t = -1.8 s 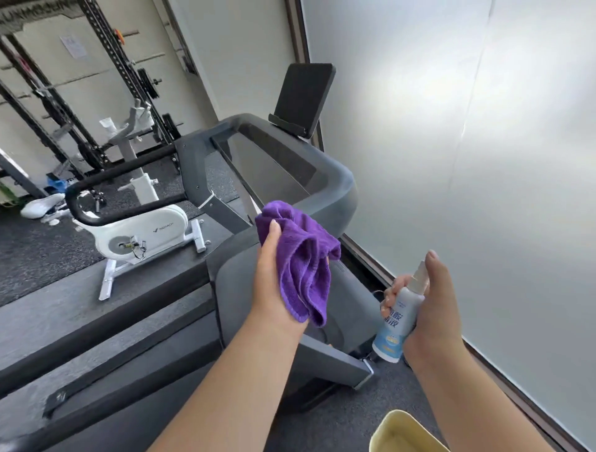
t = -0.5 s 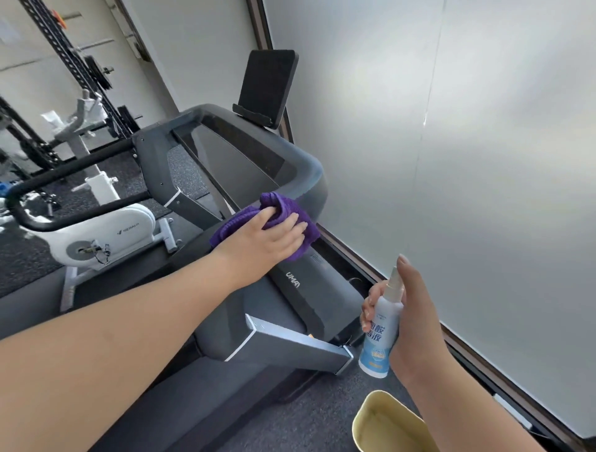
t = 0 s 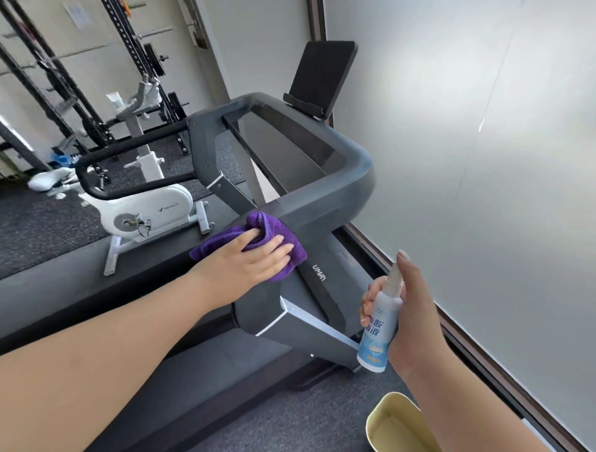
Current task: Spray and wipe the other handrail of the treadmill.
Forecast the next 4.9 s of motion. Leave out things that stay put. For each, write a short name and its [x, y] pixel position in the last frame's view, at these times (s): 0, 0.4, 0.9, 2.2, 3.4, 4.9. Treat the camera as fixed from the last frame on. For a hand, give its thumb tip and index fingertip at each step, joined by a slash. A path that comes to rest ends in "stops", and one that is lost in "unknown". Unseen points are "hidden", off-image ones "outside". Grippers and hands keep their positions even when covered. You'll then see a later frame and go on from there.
purple cleaning cloth: [255, 246] [234, 257] [273, 239] [266, 235] [257, 302] [262, 285]
white and blue spray bottle: [381, 322] [308, 328] [329, 357] [338, 361] [344, 391] [349, 397]
left hand: [254, 266]/[286, 250] [234, 280]/[266, 263] [285, 257]/[315, 234] [271, 253]/[299, 234] [259, 319]/[285, 300] [267, 309]/[294, 290]
right hand: [391, 254]/[378, 301] [325, 262]/[310, 306] [356, 290]/[332, 330] [354, 288]/[336, 335] [354, 320]/[344, 370] [369, 324]/[349, 369]

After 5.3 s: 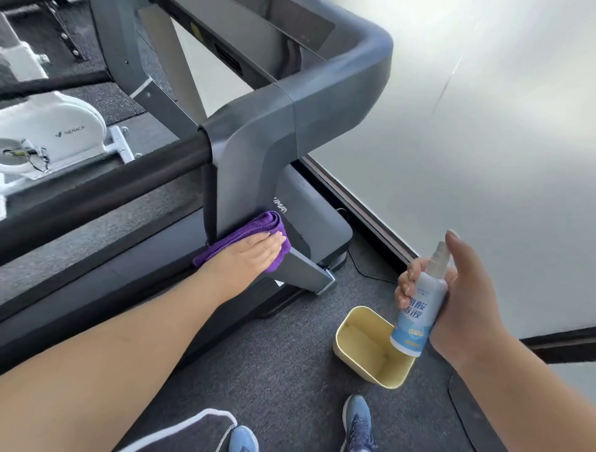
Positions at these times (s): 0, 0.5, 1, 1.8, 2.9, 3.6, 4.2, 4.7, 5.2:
purple cleaning cloth: [250, 242] [248, 198] [249, 144] [251, 211] [232, 227] [237, 228] [266, 234] [272, 247] [300, 263]
white and blue spray bottle: [422, 304] [400, 269] [377, 267] [335, 299] [323, 265] [342, 273] [358, 281] [369, 291] [378, 297]
left hand: [258, 266]/[284, 244] [254, 221]/[289, 204] [257, 179]/[295, 153] [253, 236]/[284, 213] [241, 249]/[256, 223] [248, 254]/[252, 222] [270, 256]/[281, 227] [292, 256]/[278, 246] [319, 265]/[309, 262]
right hand: [440, 233]/[417, 280] [425, 195]/[397, 244] [406, 192]/[376, 241] [368, 246]/[337, 283] [314, 229]/[314, 255] [335, 240]/[334, 259] [355, 251]/[351, 263] [374, 263]/[367, 278] [374, 266]/[371, 284]

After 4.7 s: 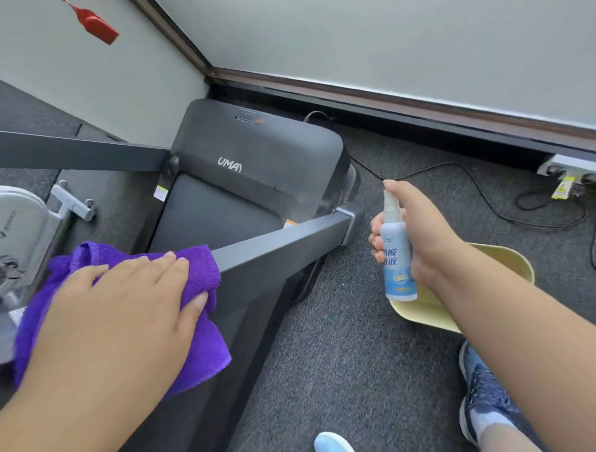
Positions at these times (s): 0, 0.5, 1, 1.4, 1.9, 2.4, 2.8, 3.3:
purple cleaning cloth: [130, 312] [261, 255] [315, 231] [333, 223] [330, 223] [303, 236] [263, 253] [228, 265]
white and blue spray bottle: [397, 249] [421, 241] [409, 235] [400, 232] [393, 237] [419, 254] [445, 296] [355, 359]
left hand: [186, 299]/[164, 286] [293, 239]/[280, 240] [337, 223]/[327, 220] [351, 217]/[341, 216] [349, 220]/[338, 217] [327, 229]/[313, 226] [297, 244]/[278, 242] [267, 265]/[246, 261]
right hand: [378, 186]/[379, 226] [385, 186]/[396, 225] [383, 190]/[391, 224] [379, 192]/[386, 223] [371, 197]/[377, 227] [388, 199]/[399, 242] [410, 219]/[419, 272] [347, 289]/[341, 335]

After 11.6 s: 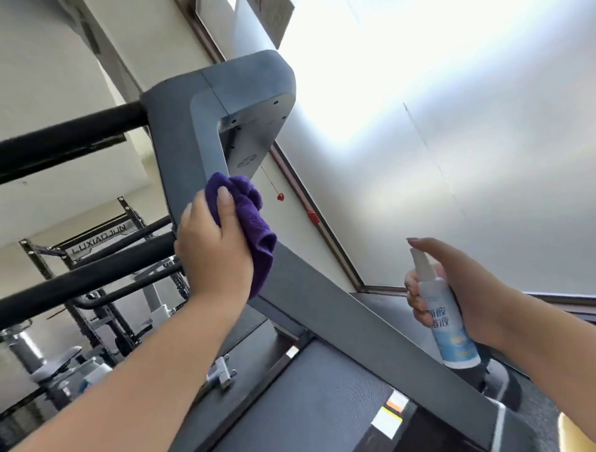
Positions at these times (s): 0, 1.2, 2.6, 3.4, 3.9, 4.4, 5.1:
purple cleaning cloth: [244, 228] [247, 265] [380, 344] [446, 385] [475, 410] [458, 409] [398, 363]
white and blue spray bottle: [444, 312] [428, 324] [488, 371] [511, 383] [544, 387] [519, 385] [452, 366]
left hand: [221, 191]/[230, 197] [278, 262]/[274, 228] [408, 360]/[415, 326] [468, 412]/[483, 385] [494, 437]/[515, 416] [474, 441]/[499, 423] [416, 387]/[416, 367]
right hand: [399, 251]/[417, 293] [393, 258]/[405, 303] [446, 307]/[461, 349] [485, 323]/[492, 363] [511, 325]/[521, 365] [489, 325]/[497, 365] [432, 308]/[435, 347]

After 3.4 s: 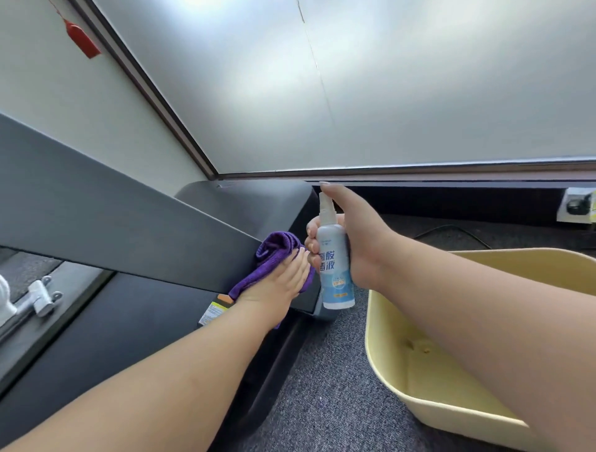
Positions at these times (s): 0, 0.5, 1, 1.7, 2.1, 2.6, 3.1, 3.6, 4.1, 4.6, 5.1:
purple cleaning cloth: [276, 267] [303, 282] [288, 285] [213, 257] [82, 211] hidden outside [151, 202] [230, 246] [233, 247] [240, 250]
white and blue spray bottle: [333, 256] [364, 254] [341, 257] [263, 252] [231, 237] [173, 261] [260, 268] [271, 385] [320, 351] [366, 340] [411, 330]
yellow plastic bin: [470, 354] [470, 354] [470, 354] [470, 354] [470, 354] [470, 354] [470, 354] [470, 354] [470, 354] [471, 315] [517, 304]
left hand: [294, 289]/[311, 259] [316, 301]/[336, 279] [299, 311]/[322, 288] [233, 281]/[239, 257] [114, 236]/[132, 182] unknown
right hand: [314, 189]/[315, 238] [342, 188]/[346, 234] [319, 190]/[320, 239] [241, 170]/[239, 229] [209, 138]/[201, 197] [130, 128]/[131, 221] [228, 171]/[232, 226] [254, 314]/[253, 363] [307, 304]/[317, 348] [353, 310]/[383, 342] [386, 281]/[392, 315]

